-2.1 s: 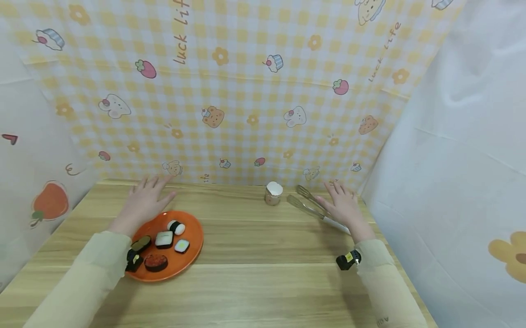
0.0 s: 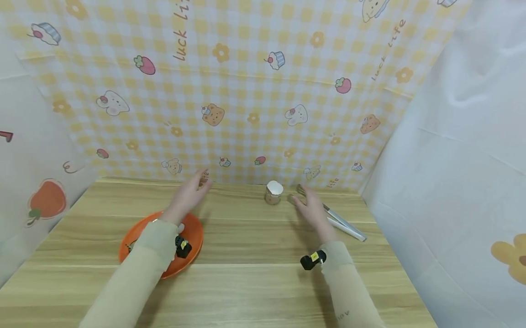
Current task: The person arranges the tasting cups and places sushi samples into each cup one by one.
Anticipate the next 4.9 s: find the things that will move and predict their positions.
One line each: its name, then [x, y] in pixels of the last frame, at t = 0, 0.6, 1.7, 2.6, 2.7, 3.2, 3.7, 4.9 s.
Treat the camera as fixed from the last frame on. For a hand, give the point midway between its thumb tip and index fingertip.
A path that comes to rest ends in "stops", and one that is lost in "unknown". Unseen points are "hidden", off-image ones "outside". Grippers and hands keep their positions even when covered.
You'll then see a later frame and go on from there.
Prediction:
left hand: [206, 173] [221, 173] [245, 180] [257, 184] [258, 185] [265, 187] stops
right hand: [293, 190] [283, 191] [274, 193] stops

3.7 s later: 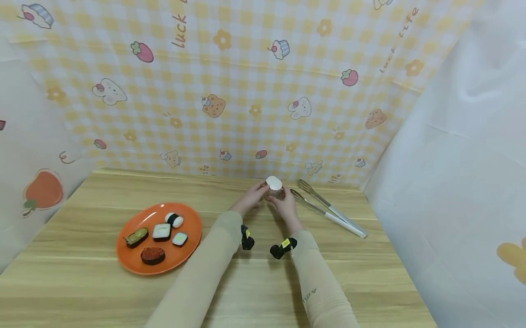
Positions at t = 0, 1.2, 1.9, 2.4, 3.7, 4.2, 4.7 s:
stack of paper tasting cups: [275, 187] [277, 184] [277, 186] [274, 189] [269, 202] stops
left hand: [265, 183] [266, 184] [266, 187] [264, 189] [259, 205] stops
right hand: [272, 189] [272, 187] [272, 189] [270, 193] [265, 205] stops

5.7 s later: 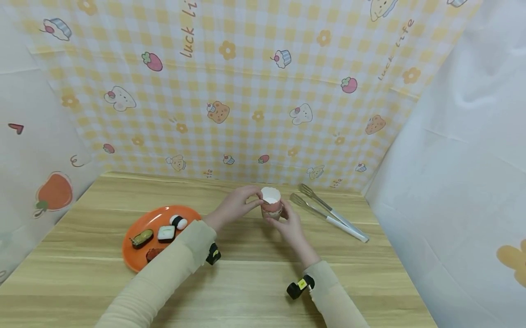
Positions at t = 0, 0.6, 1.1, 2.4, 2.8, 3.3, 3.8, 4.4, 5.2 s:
small paper tasting cup: [270, 199] [268, 199] [268, 198] [260, 193] [252, 192] [242, 193] [235, 196] [230, 200] [225, 204]
left hand: [259, 203] [259, 203] [258, 202] [251, 199] [243, 199] [233, 200] [228, 203] [223, 206] [217, 209]

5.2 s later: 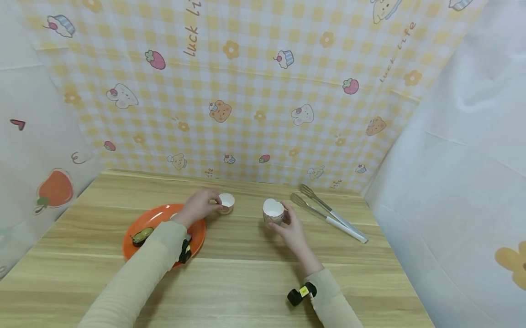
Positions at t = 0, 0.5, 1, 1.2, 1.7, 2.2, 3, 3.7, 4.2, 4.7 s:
left hand: [218, 208] [217, 210] [216, 208] [217, 207] [226, 201] [236, 203] [250, 207] [260, 215] [259, 221] [258, 224]

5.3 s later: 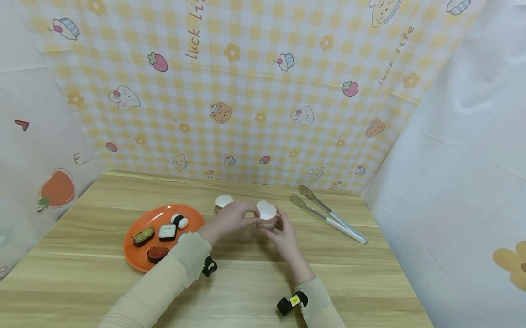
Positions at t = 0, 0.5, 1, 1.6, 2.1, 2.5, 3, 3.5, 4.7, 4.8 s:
stack of paper tasting cups: [266, 219] [266, 221] [266, 223] [269, 224] [272, 224] [275, 222] [277, 220] [276, 213] stops
small paper tasting cup: [265, 213] [265, 211] [264, 211] [264, 209] [261, 206] [257, 200] [253, 199] [250, 200] [247, 204] [246, 204]
left hand: [257, 222] [256, 221] [255, 219] [255, 218] [252, 215] [249, 209] [245, 209] [243, 209] [240, 212] [239, 212]
right hand: [265, 220] [264, 220] [264, 221] [267, 222] [270, 223] [273, 222] [275, 220] [275, 213] stops

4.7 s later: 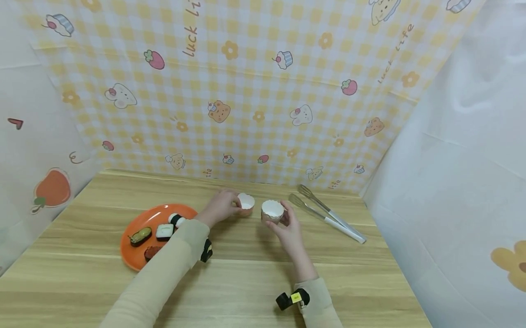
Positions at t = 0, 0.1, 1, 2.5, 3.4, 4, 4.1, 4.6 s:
stack of paper tasting cups: [272, 212] [273, 212] [274, 213] [279, 217] [282, 219] [283, 223] stops
left hand: [238, 212] [237, 212] [238, 213] [242, 204] [259, 207] [269, 219] [270, 221] [272, 229]
right hand: [271, 212] [271, 212] [273, 213] [278, 217] [281, 221] [282, 224] stops

